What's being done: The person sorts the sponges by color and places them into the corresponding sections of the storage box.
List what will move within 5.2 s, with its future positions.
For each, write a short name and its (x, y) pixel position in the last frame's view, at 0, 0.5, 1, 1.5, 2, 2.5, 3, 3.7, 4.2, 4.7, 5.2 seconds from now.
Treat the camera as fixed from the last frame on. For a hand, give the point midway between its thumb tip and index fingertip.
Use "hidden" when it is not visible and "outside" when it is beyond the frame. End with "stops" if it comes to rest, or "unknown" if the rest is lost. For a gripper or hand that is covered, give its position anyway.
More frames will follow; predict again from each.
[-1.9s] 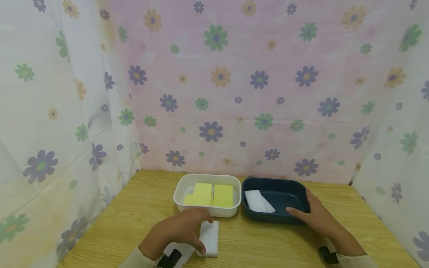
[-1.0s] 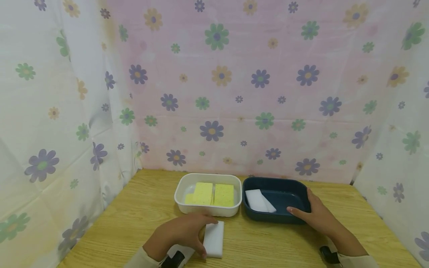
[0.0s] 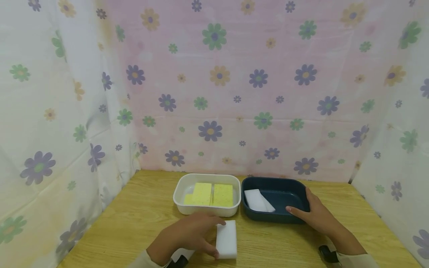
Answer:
white sponge: (227, 239) (240, 230) (248, 216) (252, 206) (258, 198) (267, 196) (273, 195) (279, 196) (278, 197) stops
left hand: (219, 240) (231, 230) (238, 216) (241, 206) (249, 199) (257, 197) (264, 196) (269, 199) (270, 200) stops

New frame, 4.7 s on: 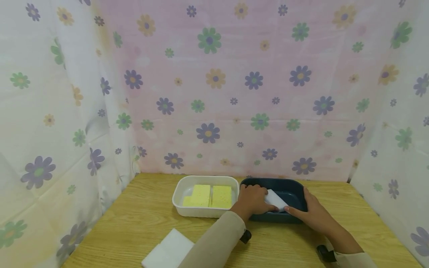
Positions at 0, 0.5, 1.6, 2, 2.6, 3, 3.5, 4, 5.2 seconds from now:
white sponge: (160, 258) (160, 258) (160, 258) (160, 258) (160, 258) (160, 258) (160, 258) (160, 258) (175, 258)
left hand: (269, 201) (270, 202) (267, 198) (262, 196) (239, 196) (214, 203) (191, 219) (172, 231) (179, 235)

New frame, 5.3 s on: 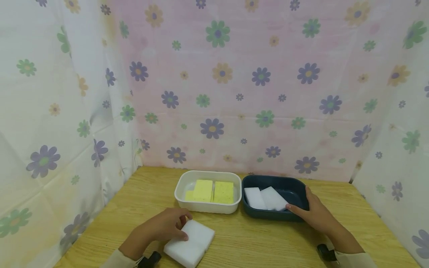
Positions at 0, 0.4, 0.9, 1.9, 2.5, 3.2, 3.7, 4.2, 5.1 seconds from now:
white sponge: (198, 233) (208, 233) (228, 233) (260, 232) (269, 220) (269, 195) (273, 191) (278, 191) (279, 193)
white sponge: (184, 252) (196, 251) (218, 252) (248, 255) stops
left hand: (186, 229) (197, 228) (217, 230) (247, 229) (254, 217) (255, 195) (260, 192) (265, 191) (266, 189)

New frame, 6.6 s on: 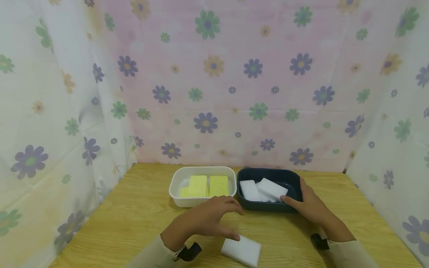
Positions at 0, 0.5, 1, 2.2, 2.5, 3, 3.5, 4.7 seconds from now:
white sponge: (241, 250) (241, 250) (241, 250) (244, 239) (245, 230) (250, 211) (256, 195) hidden
left hand: (239, 225) (221, 232) (223, 239) (227, 235) (227, 228) (233, 212) (238, 198) unknown

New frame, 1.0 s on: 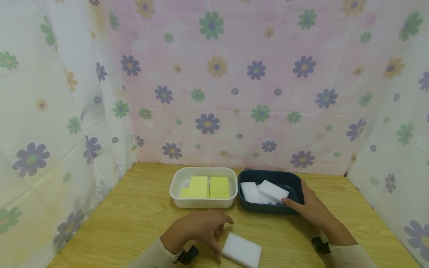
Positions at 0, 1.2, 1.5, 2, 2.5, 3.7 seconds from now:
white sponge: (242, 250) (246, 241) (246, 232) (252, 213) (258, 196) hidden
left hand: (224, 241) (228, 236) (228, 229) (234, 213) (240, 200) unknown

